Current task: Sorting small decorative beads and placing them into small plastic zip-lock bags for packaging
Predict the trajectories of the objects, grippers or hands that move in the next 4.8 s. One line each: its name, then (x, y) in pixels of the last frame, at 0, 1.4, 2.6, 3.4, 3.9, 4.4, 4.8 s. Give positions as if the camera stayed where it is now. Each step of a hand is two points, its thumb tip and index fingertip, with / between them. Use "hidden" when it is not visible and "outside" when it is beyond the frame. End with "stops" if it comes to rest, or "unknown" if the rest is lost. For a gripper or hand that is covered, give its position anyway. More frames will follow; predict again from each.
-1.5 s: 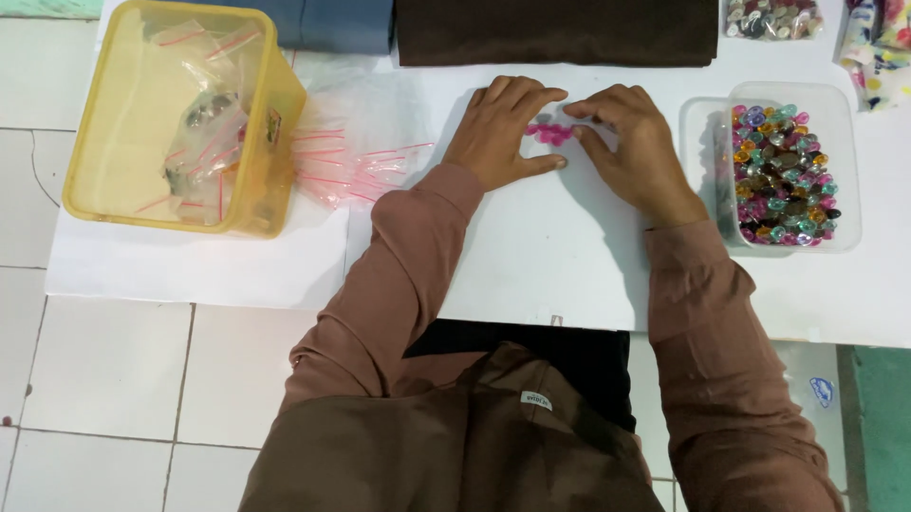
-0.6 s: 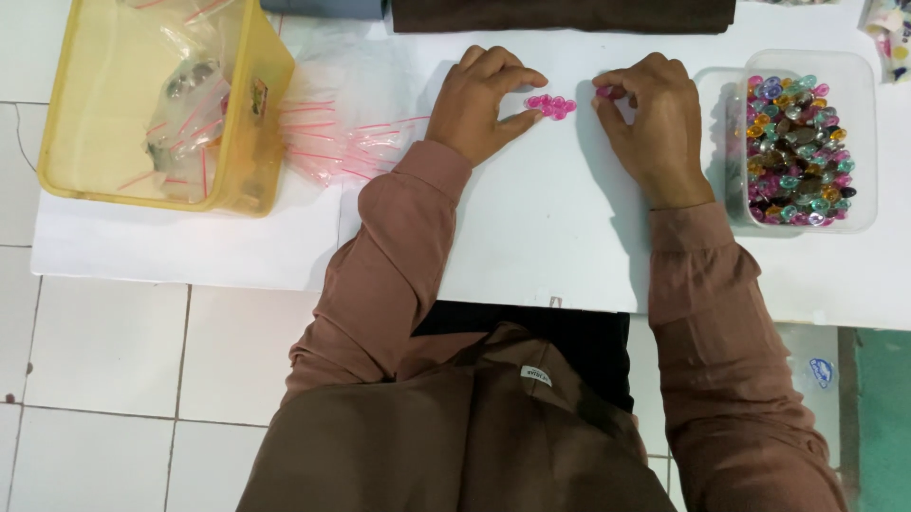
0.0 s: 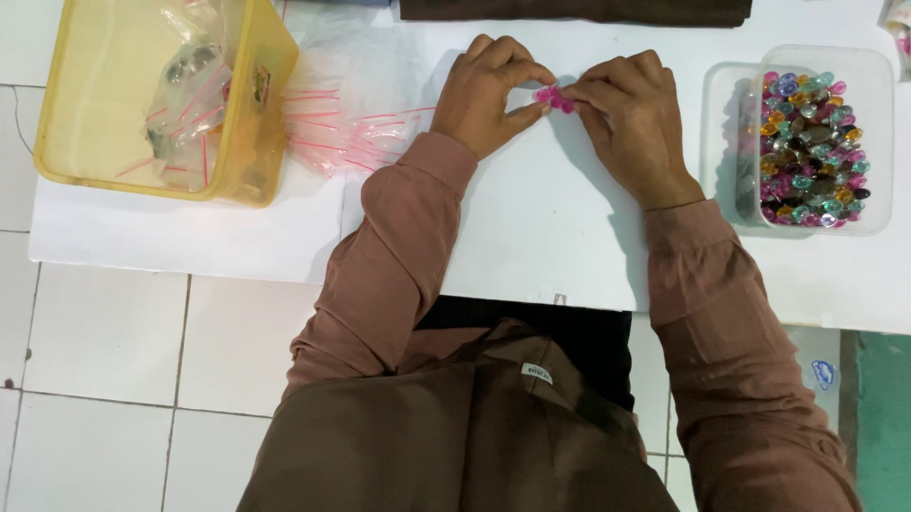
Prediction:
bunch of pink beads: (554, 98) (561, 97) (580, 89) stops
left hand: (547, 105)/(551, 83) (553, 103)/(548, 94) (551, 104)/(555, 78) (569, 137)/(590, 81) (567, 134)/(585, 77) (569, 134)/(589, 90) (562, 128)/(576, 80)
right hand: (572, 95)/(561, 89) (566, 101)/(570, 84) (626, 91)/(594, 65) (613, 95)/(609, 57) (610, 107)/(597, 69) (610, 100)/(602, 70) (602, 100)/(597, 73)

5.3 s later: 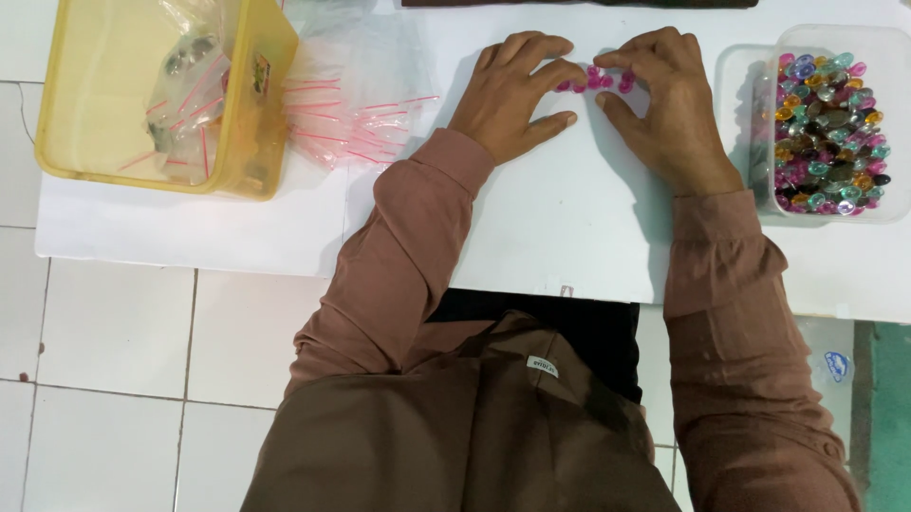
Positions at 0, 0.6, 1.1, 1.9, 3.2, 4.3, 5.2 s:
bunch of pink beads: (594, 80) (591, 82) (588, 81) (576, 83) stops
small clear zip-lock bag: hidden hidden hidden hidden (325, 103) (525, 51) (524, 66)
left hand: (566, 119)/(578, 84) (558, 89)/(548, 74) (560, 87)/(552, 76) (555, 108)/(560, 60) (367, 156)/(329, 132) (511, 41)/(515, 44) (524, 62)/(517, 66)
right hand: (604, 94)/(597, 59) (617, 87)/(614, 57) (599, 91)/(597, 55) (597, 104)/(598, 61) (317, 80)/(313, 84) (566, 32)/(559, 19) (531, 64)/(540, 47)

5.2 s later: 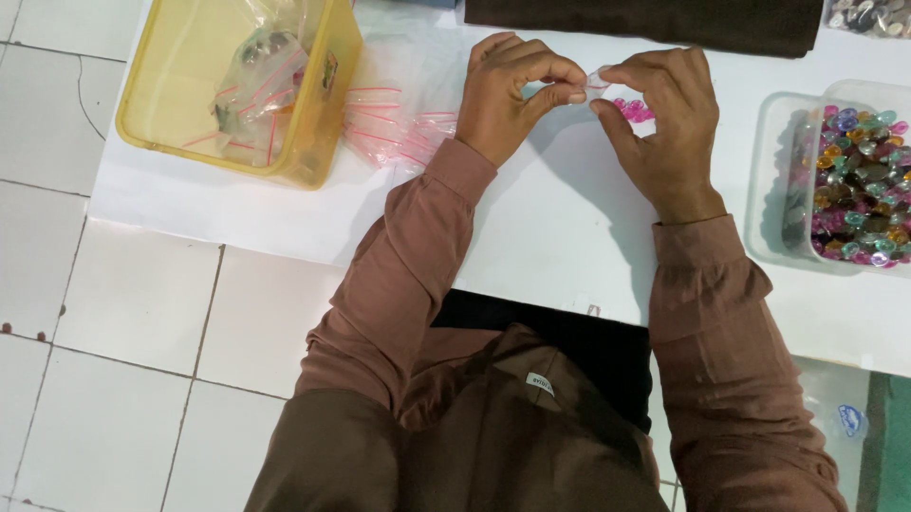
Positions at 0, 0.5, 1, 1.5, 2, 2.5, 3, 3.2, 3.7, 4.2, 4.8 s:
bunch of pink beads: (633, 110) (633, 110) (633, 110) (633, 110) (633, 110) (624, 110) (616, 116) (615, 119) (613, 119) (630, 119) (645, 56)
small clear zip-lock bag: (587, 90) (583, 89) (571, 79) (566, 86) (560, 78) (557, 51) (571, 67) (575, 80) (568, 70) (573, 78) (578, 85)
left hand: (586, 86)/(578, 89) (585, 80)/(577, 80) (592, 109)/(582, 22) (588, 106)/(592, 57) (581, 87)/(581, 49) (580, 66)/(572, 22) (593, 85)/(590, 37) (600, 102)/(597, 51) (595, 88)/(588, 39) (595, 93)/(593, 45) (599, 106)/(600, 55)
right hand: (593, 88)/(607, 73) (587, 98)/(602, 88) (588, 102)/(591, 100) (585, 107)/(581, 79) (582, 110)/(583, 66) (642, 122)/(621, 90) (652, 108)/(637, 86) (648, 67)/(648, 48) (633, 117)/(618, 75) (626, 114)/(615, 103) (634, 61)/(637, 38)

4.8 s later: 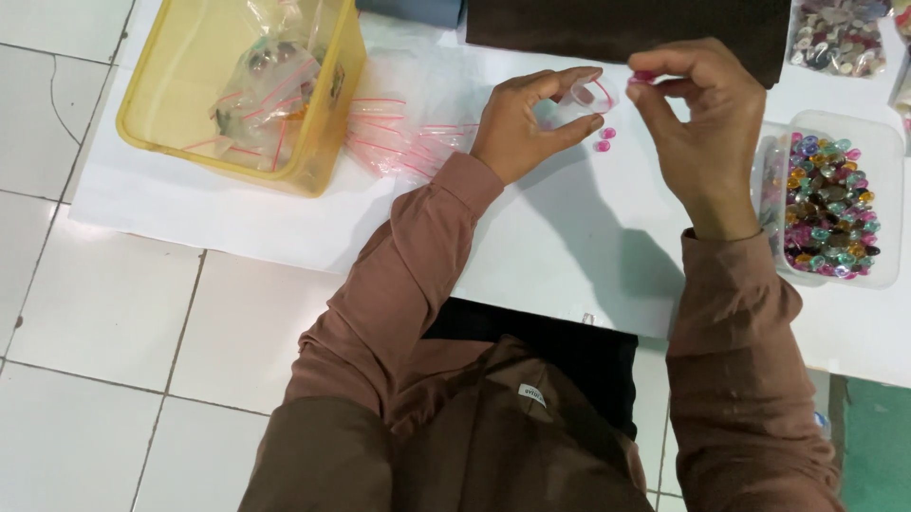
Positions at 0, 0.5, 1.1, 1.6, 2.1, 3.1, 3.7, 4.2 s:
bunch of pink beads: (642, 78) (606, 138) (576, 139) (549, 140) (563, 128) (568, 140) (575, 132) (587, 136)
small clear zip-lock bag: (578, 102) (568, 90) (572, 95) (569, 88) (574, 96) (575, 120) (588, 110) (608, 106)
left hand: (597, 123)/(598, 76) (590, 103)/(587, 57) (595, 111)/(593, 63) (586, 92)/(593, 57) (572, 80)/(570, 80) (588, 97)/(588, 99) (583, 88)/(590, 69) (589, 114)/(592, 94)
right hand: (631, 83)/(636, 62) (595, 151)/(595, 100) (632, 116)/(618, 107) (626, 66)/(620, 51) (585, 104)/(591, 106) (601, 95)/(603, 105) (619, 87)/(620, 95) (625, 82)/(635, 92)

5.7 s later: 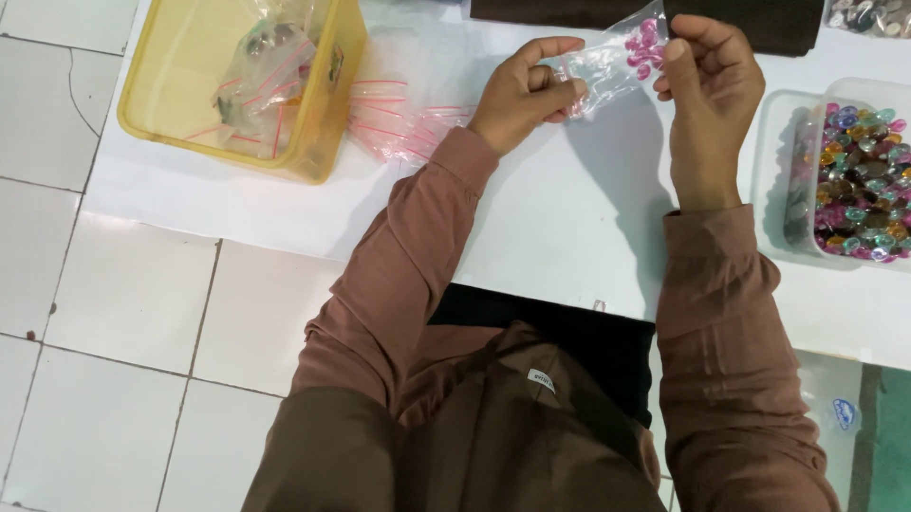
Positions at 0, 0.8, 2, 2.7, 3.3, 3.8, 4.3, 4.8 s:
bunch of pink beads: (645, 50) (591, 82) (591, 89) (591, 93) (594, 92) (580, 122) (563, 132) (430, 133)
small clear zip-lock bag: (609, 64) (576, 101) (584, 75) (607, 77) (611, 77) (587, 98) (583, 107) (444, 115)
left hand: (583, 86)/(579, 48) (597, 91)/(596, 78) (588, 84)/(574, 24) (594, 91)/(593, 35) (596, 79)/(595, 42) (587, 62)/(589, 63) (575, 75)/(575, 71) (398, 115)/(414, 106)
right hand: (675, 41)/(682, 26) (612, 73)/(614, 59) (601, 83)/(607, 65) (602, 83)/(600, 76) (608, 77)/(608, 85) (617, 69)/(611, 74) (580, 125)/(589, 122) (456, 117)/(460, 103)

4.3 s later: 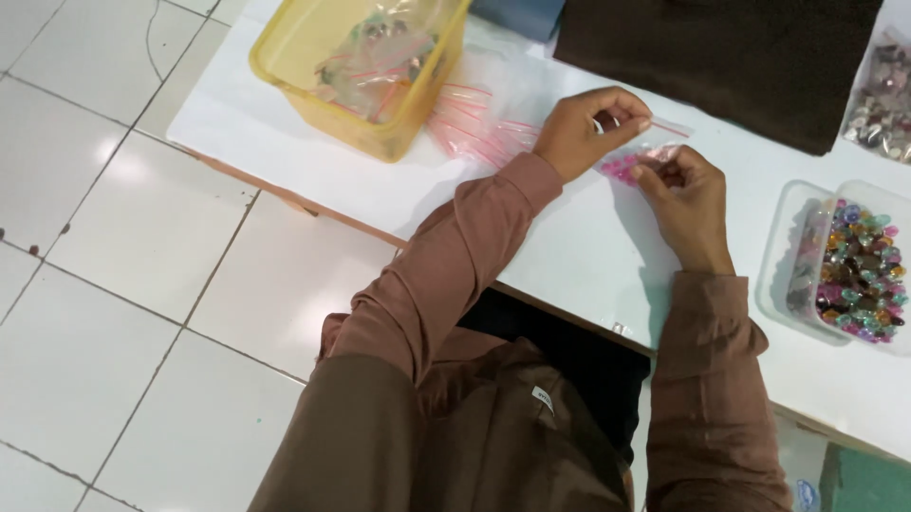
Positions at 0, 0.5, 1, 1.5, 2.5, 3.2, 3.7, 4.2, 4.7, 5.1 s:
bunch of pink beads: (621, 169) (531, 135) (377, 9) hidden hidden hidden hidden hidden hidden hidden
small clear zip-lock bag: (643, 152) (547, 123) (379, 33) hidden hidden hidden hidden hidden hidden hidden
left hand: (646, 123)/(647, 120) (521, 111)/(540, 106) (378, 59)/(389, 72) (489, 68)/(487, 44) (780, 309)/(824, 308) (768, 304)/(825, 312) (771, 302)/(824, 313) (758, 300)/(824, 309) (823, 273)/(853, 267) (799, 255)/(808, 260)
right hand: (635, 167)/(644, 167) (547, 131)/(553, 119) (450, 52)/(419, 23) (620, 193)/(620, 145) (897, 236)/(876, 216) outside/(909, 259) (906, 279)/(902, 260) (878, 272)/(866, 250) (880, 292)/(878, 261) (874, 285)/(867, 272)

